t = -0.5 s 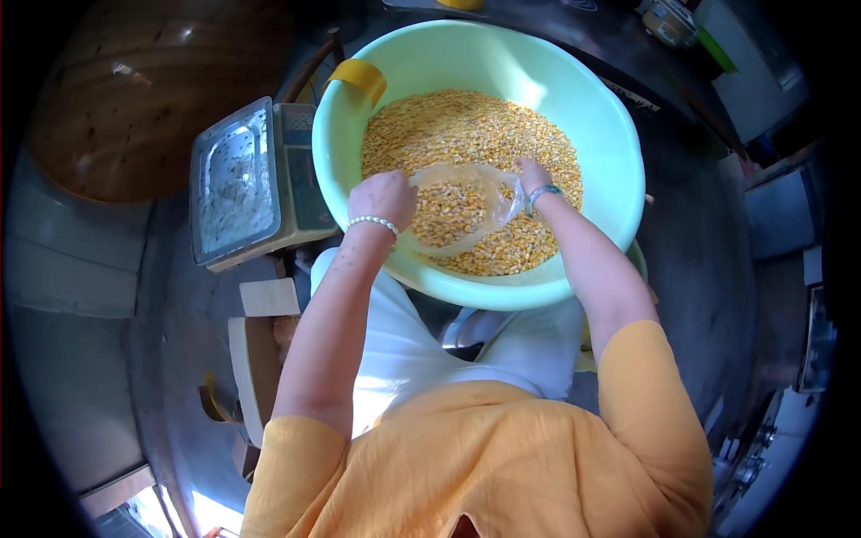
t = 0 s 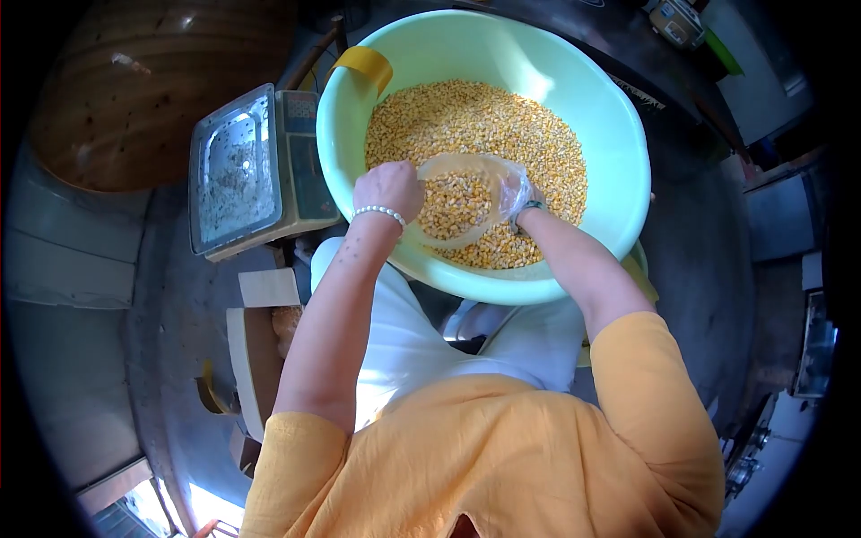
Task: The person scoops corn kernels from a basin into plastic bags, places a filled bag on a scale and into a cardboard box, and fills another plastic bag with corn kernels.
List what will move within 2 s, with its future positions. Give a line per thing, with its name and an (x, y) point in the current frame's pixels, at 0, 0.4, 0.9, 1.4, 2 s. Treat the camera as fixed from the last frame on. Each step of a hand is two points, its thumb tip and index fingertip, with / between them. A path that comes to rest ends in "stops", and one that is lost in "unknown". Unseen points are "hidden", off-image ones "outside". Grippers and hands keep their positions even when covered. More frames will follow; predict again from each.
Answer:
clear plastic bag with corn kernels: (461, 200) (463, 200) (467, 197) (449, 212) (450, 203)
right hand: (499, 184)/(507, 185) (499, 186)/(505, 189) (527, 161)/(529, 167) (439, 177)/(449, 182) (458, 207)/(453, 208)

